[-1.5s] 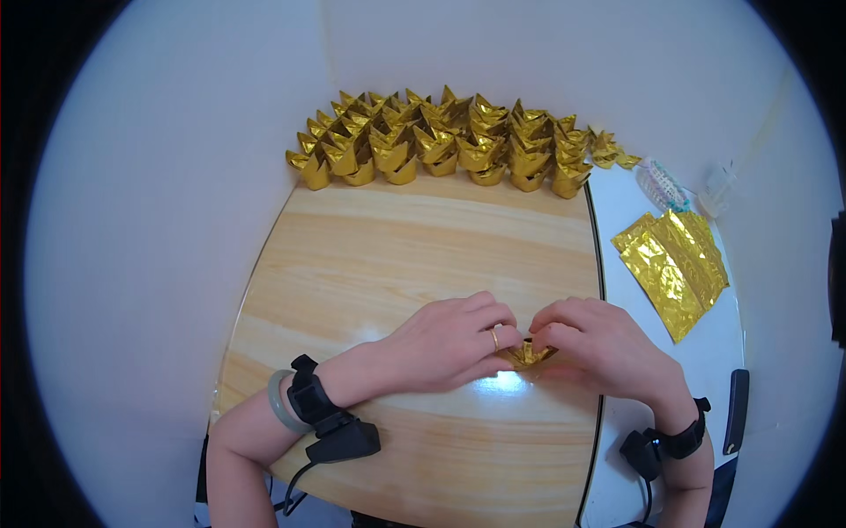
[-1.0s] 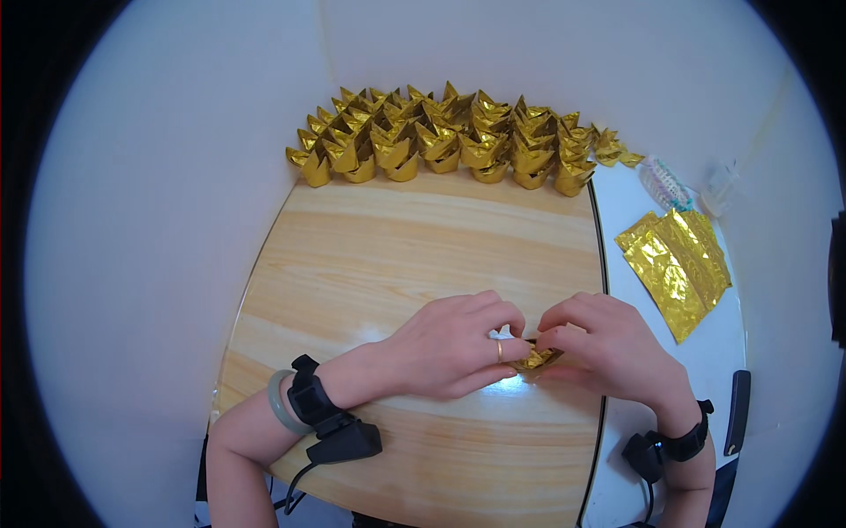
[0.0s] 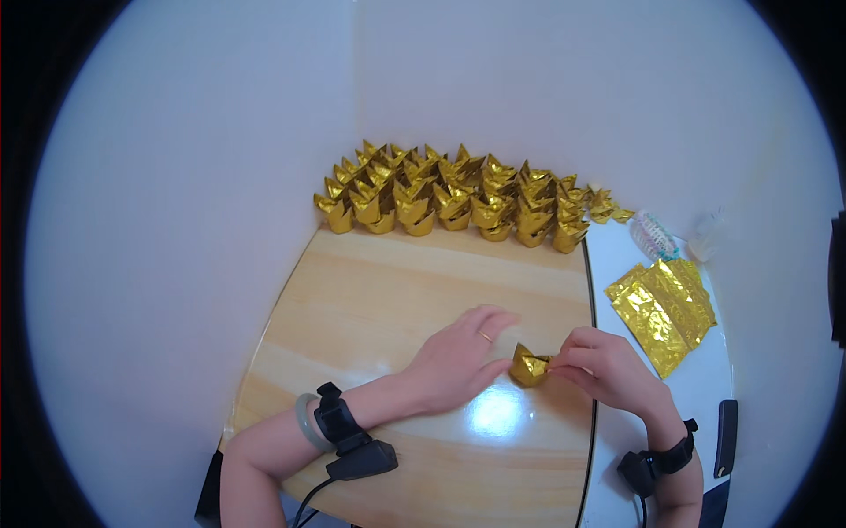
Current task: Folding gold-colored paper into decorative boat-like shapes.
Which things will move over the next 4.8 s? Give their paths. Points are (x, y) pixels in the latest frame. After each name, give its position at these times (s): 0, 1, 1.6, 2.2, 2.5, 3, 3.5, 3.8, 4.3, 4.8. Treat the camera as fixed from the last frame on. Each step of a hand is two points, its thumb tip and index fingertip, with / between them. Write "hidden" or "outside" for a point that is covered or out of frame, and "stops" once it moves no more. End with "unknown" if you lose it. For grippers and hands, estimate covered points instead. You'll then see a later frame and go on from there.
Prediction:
gold paper boat-shaped ingot: (529, 368) (381, 225) (334, 232) stops
gold foil paper sheet: (648, 321) (648, 321) (648, 321) (648, 321) (648, 321) (654, 319) (540, 355) (524, 347) (529, 373) (517, 328)
left hand: (509, 372)/(518, 337) (509, 395)/(520, 339) (520, 404)/(536, 351) (511, 405)/(529, 351) (502, 400)/(520, 348) (502, 398)/(522, 344) (494, 338)/(491, 284) (482, 330)/(476, 308) (464, 402)/(506, 371) (484, 390)/(494, 323)
right hand: (559, 378)/(556, 372) (411, 227)/(409, 220) (358, 228)/(355, 229) (581, 228)/(580, 214) (625, 331)/(649, 287) (645, 299)/(651, 274) (563, 299)/(528, 319) (563, 328)/(553, 296) (537, 347)/(532, 312) (526, 396)/(524, 334)

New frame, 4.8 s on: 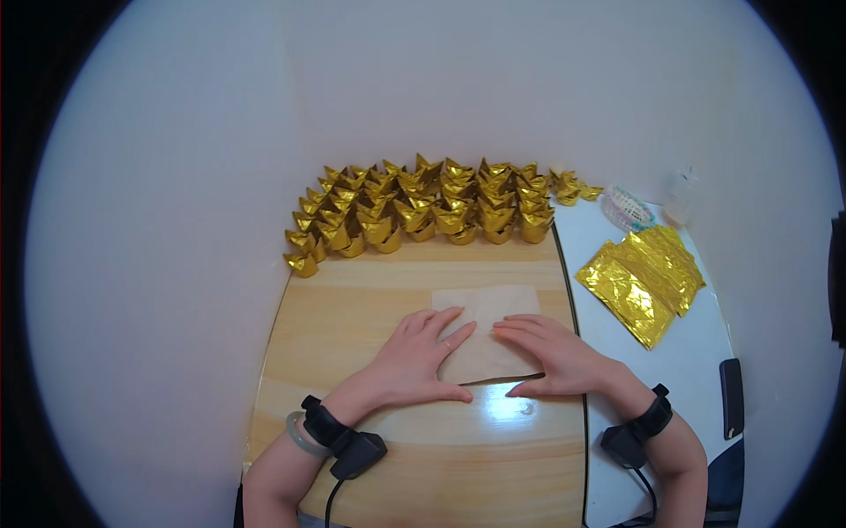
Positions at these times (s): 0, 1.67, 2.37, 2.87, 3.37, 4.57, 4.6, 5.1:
gold foil paper sheet: (485, 331) (472, 337) (477, 337) (473, 330) (464, 331) (457, 339) (455, 340) (471, 361)
left hand: (470, 392)/(471, 326) (456, 360)/(462, 316) (454, 356)/(451, 310) (453, 362)/(474, 349) (457, 363)/(468, 354) (458, 374)/(471, 365) (457, 375)/(469, 366) (459, 363)/(463, 341)
right hand: (511, 392)/(500, 332) (509, 380)/(524, 304) (517, 379)/(528, 309) (524, 359)/(509, 345) (518, 368)/(508, 346) (508, 420)/(501, 335) (508, 420)/(501, 335) (497, 463)/(477, 380)

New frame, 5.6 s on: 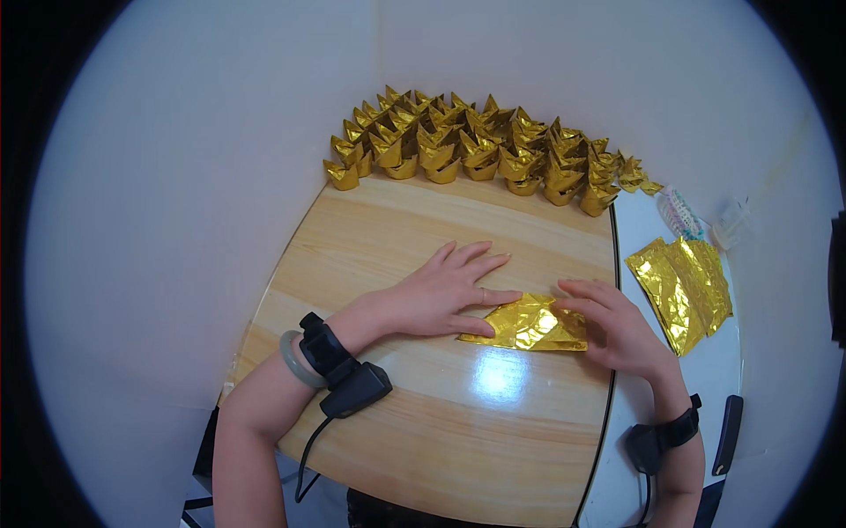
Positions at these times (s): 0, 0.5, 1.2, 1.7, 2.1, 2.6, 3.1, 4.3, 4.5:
left hand: (490, 337)/(517, 296) (492, 341)/(506, 336) (483, 339)/(525, 358) (493, 340)/(531, 319) (490, 317)/(491, 304) (493, 338)/(521, 294) unknown
right hand: (587, 341)/(562, 299) (549, 334)/(553, 314) (558, 326)/(573, 295) (548, 335)/(563, 313) (577, 321)/(571, 311) (519, 387)/(532, 304) (499, 401)/(522, 307) (539, 363)/(541, 320) (540, 367)/(540, 338)

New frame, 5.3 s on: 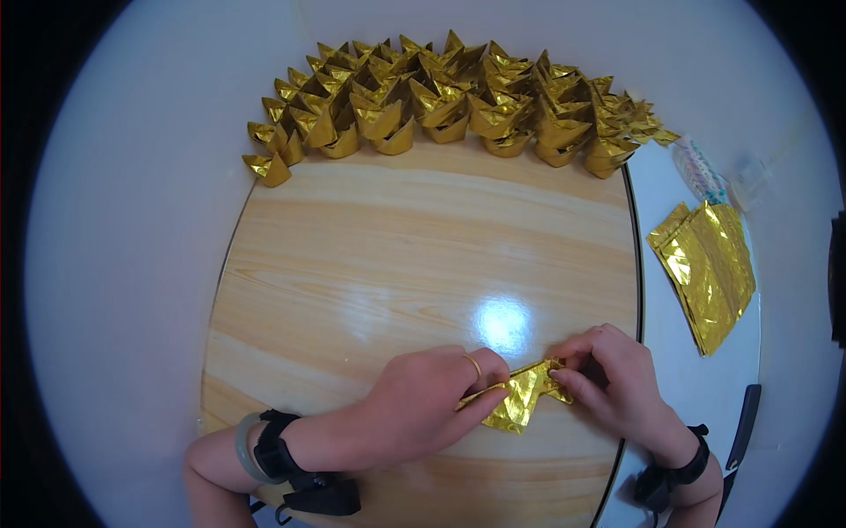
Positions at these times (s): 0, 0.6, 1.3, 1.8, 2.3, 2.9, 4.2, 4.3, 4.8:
gold foil paper sheet: (518, 396) (518, 395) (525, 399) (523, 402) (538, 387) (537, 382) (512, 348) (512, 344) (516, 338)
left hand: (495, 400)/(500, 381) (487, 408)/(505, 397) (477, 428)/(524, 414) (472, 416)/(522, 393) (480, 418)/(525, 406) (497, 411)/(511, 404) (487, 395)/(514, 355) stops
right hand: (556, 381)/(558, 361) (547, 383)/(559, 365) (549, 386)/(558, 362) (548, 385)/(556, 361) (555, 373)/(582, 335) (550, 352)/(584, 319) (549, 402)/(538, 393) (541, 391)/(537, 378) (533, 364)/(548, 354)

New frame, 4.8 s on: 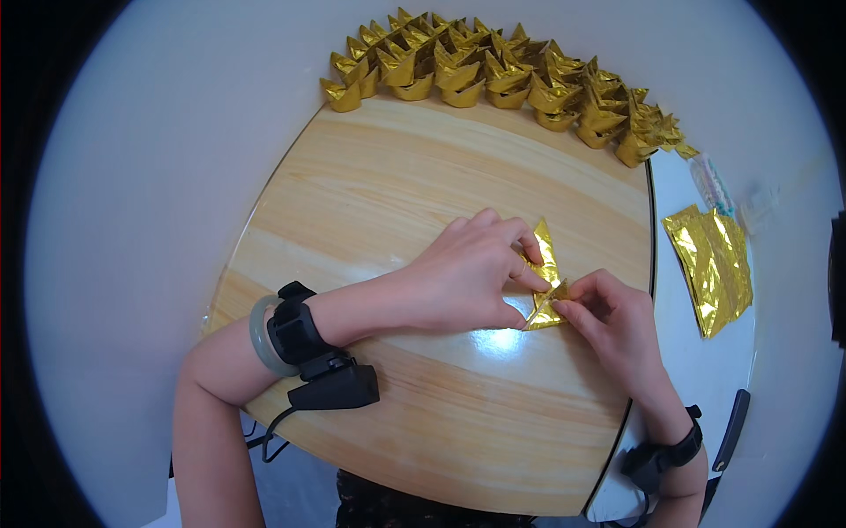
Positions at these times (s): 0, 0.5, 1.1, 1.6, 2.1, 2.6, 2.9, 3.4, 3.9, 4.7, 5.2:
left hand: (515, 326)/(541, 291) (521, 326)/(552, 273) (521, 326)/(548, 284) (522, 296)/(550, 287) (523, 284)/(553, 281) (526, 287)/(553, 281) (518, 291)/(548, 282) (522, 299)/(546, 282) (520, 295)/(553, 269) (520, 294)/(549, 272) (522, 285)/(549, 270)
right hand: (557, 307)/(570, 300) (558, 302)/(573, 299) (555, 303)/(573, 295) (580, 341)/(558, 310) (565, 365)/(560, 308) (522, 427)/(545, 319) (529, 435)/(535, 332) (556, 326)/(568, 284) (572, 303)/(570, 291) (559, 300)/(570, 301) (551, 293)/(565, 292)

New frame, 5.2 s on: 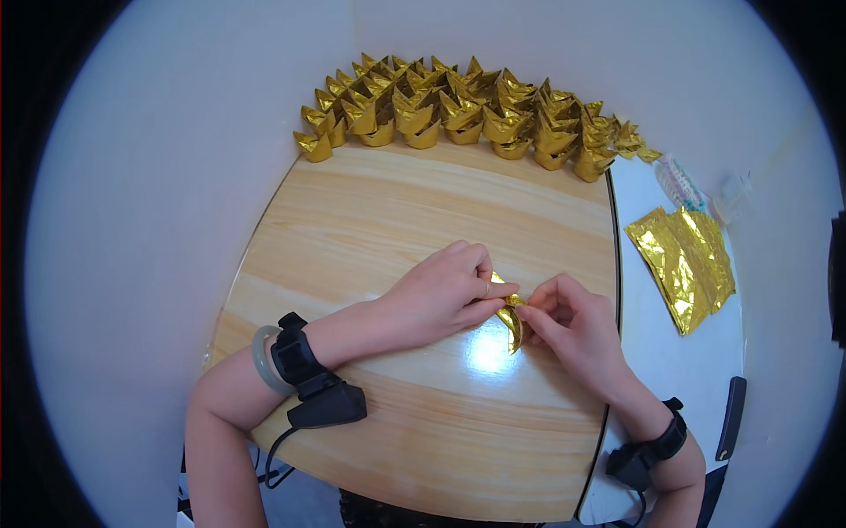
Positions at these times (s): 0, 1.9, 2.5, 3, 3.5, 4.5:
gold foil paper sheet: (509, 312) (508, 304) (510, 311) (492, 319) (519, 304) (521, 340)
left hand: (491, 309)/(516, 292) (492, 318)/(518, 313) (487, 316)/(511, 313) (477, 325)/(494, 324) (484, 306)/(490, 297) (499, 317)/(507, 309)
right hand: (518, 314)/(533, 311) (510, 386)/(524, 335) (543, 333)/(537, 299) (517, 360)/(508, 295) (530, 337)/(532, 310) (527, 332)/(526, 297)

